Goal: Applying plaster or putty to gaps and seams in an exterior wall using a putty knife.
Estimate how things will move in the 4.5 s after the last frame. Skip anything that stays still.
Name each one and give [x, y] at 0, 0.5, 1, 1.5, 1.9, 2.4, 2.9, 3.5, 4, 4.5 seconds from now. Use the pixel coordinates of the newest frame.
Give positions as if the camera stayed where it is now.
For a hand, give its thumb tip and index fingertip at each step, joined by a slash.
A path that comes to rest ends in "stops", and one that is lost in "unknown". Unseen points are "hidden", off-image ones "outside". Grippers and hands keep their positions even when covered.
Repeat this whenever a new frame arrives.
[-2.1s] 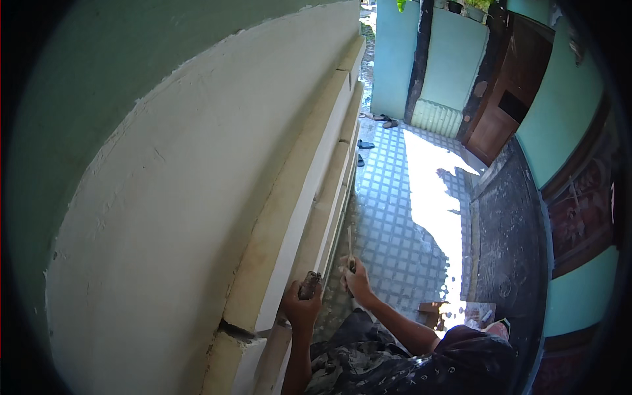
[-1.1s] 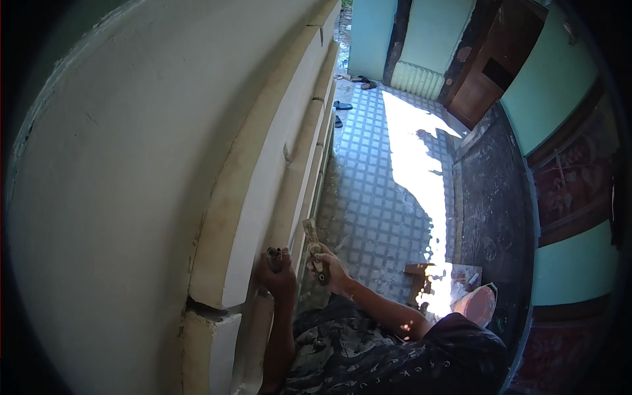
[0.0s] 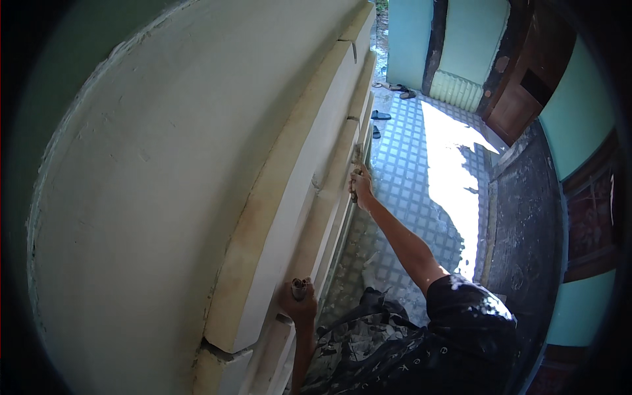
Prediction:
narrow plaster-coated putty knife: [355, 172] [341, 245] [332, 280] [330, 282] [328, 284] [325, 286] [327, 278] [338, 251] [344, 202] [347, 191]
putty knife with thick brown handle: [297, 291] [308, 293] [309, 289] [311, 298] [313, 298] [315, 302] [313, 302] [310, 305] [308, 305] [306, 310]
left hand: [305, 278]/[297, 292] [317, 284]/[308, 293] [320, 286]/[309, 291] [322, 293]/[313, 294] [324, 294]/[315, 292] [324, 297]/[315, 297] [321, 297]/[315, 297] [318, 296]/[311, 303] [315, 296]/[310, 299] [315, 299]/[308, 304]
right hand: [351, 177]/[356, 162] [338, 254]/[336, 245] [332, 278]/[334, 293] [305, 320]/[308, 322] [306, 309]/[308, 312] [313, 314]/[314, 316] [316, 294]/[317, 296] [325, 259]/[331, 263] [334, 208]/[335, 212] [335, 196]/[337, 198]

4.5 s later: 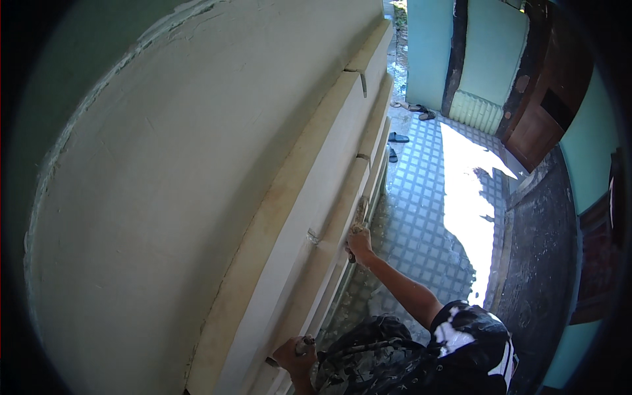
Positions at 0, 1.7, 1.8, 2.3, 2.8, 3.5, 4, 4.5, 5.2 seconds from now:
narrow plaster-coated putty knife: [357, 225] [334, 306] [336, 296] [326, 342] [311, 352] [312, 355] [352, 330] [345, 331] [326, 324]
putty knife with thick brown handle: [300, 349] [316, 311] [317, 312] [323, 305] [320, 310] [320, 311] [320, 318] [331, 364] outside
left hand: [310, 339]/[302, 343] [325, 314]/[314, 313] [325, 315]/[315, 313] [328, 310]/[318, 309] [325, 317]/[316, 314] [321, 317]/[314, 314] [325, 323]/[319, 310] [340, 366]/[327, 359] [338, 394]/outside
right hand: [345, 230]/[347, 232] [315, 314]/[316, 313] [317, 310]/[319, 310] [310, 331]/[313, 338] [297, 361]/[303, 366] [301, 366]/[307, 370] [340, 343]/[346, 338] [346, 334]/[339, 330] [333, 325]/[328, 323]

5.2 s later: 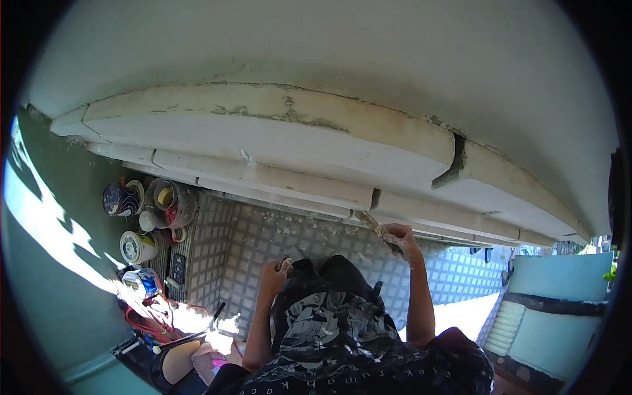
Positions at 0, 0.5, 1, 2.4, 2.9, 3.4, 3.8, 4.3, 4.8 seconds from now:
narrow plaster-coated putty knife: [380, 231] [358, 216] [339, 211] [249, 189] [215, 188] [212, 189] [272, 207] [246, 222] [225, 237]
putty knife with thick brown handle: [283, 266] [306, 259] [337, 281] [242, 306] [247, 298] [234, 291] [226, 266] [229, 252] [232, 237]
left hand: [286, 261]/[285, 270] [308, 253]/[312, 262] [338, 274]/[344, 280] [242, 304]/[246, 303] [248, 290]/[251, 293] [233, 287]/[238, 286] [230, 260]/[233, 255] [256, 228]/[257, 216] [238, 237]/[234, 229]
right hand: [383, 238]/[380, 232] [366, 225]/[361, 216] [347, 223]/[341, 213] [250, 200]/[250, 192] [217, 197]/[217, 191] [217, 198]/[217, 193] [271, 225]/[274, 219] [260, 236]/[256, 222] [248, 255]/[232, 234]

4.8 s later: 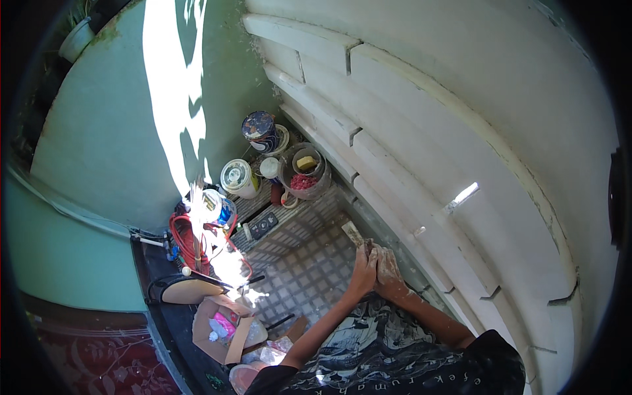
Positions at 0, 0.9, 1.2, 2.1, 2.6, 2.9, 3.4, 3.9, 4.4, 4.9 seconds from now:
narrow plaster-coated putty knife: [359, 243] [324, 267] [325, 246] [345, 155] [359, 168] [336, 146] [300, 116] [295, 114] [294, 113] [297, 117]
putty knife with thick brown handle: [370, 248] [355, 130] [343, 128] [348, 134] [359, 139] [360, 142] [356, 147] [352, 149] [297, 98] [292, 93]
left hand: [374, 252]/[370, 242] [330, 271]/[321, 259] [328, 249]/[327, 240] [349, 156]/[339, 144] [366, 176]/[352, 158] [342, 153]/[329, 138] [306, 120]/[297, 112] stops
right hand: [370, 271]/[374, 246] [359, 139]/[354, 121] [348, 136]/[342, 120] [352, 140]/[347, 127] [359, 145]/[357, 132] [364, 149]/[359, 134] [361, 152]/[355, 141] [359, 154]/[350, 142] [298, 103]/[298, 97] [290, 95]/[291, 92]

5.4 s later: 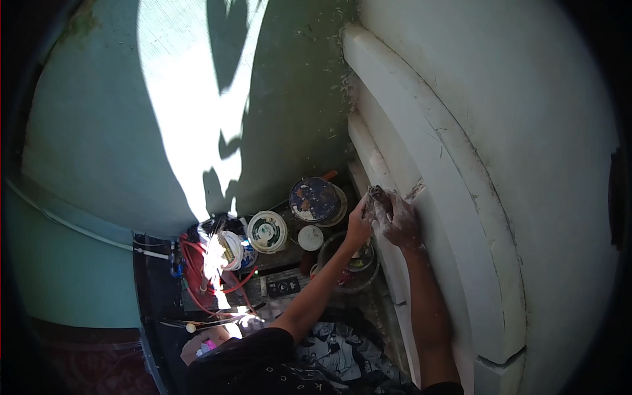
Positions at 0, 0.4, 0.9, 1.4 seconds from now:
narrow plaster-coated putty knife: [366, 209] [341, 161] [362, 201] [325, 149]
putty knife with thick brown handle: [382, 199] [375, 198] [382, 199] [365, 199]
left hand: [370, 213]/[368, 194] [344, 169]/[341, 152] [362, 200]/[362, 190] [337, 151]/[335, 147]

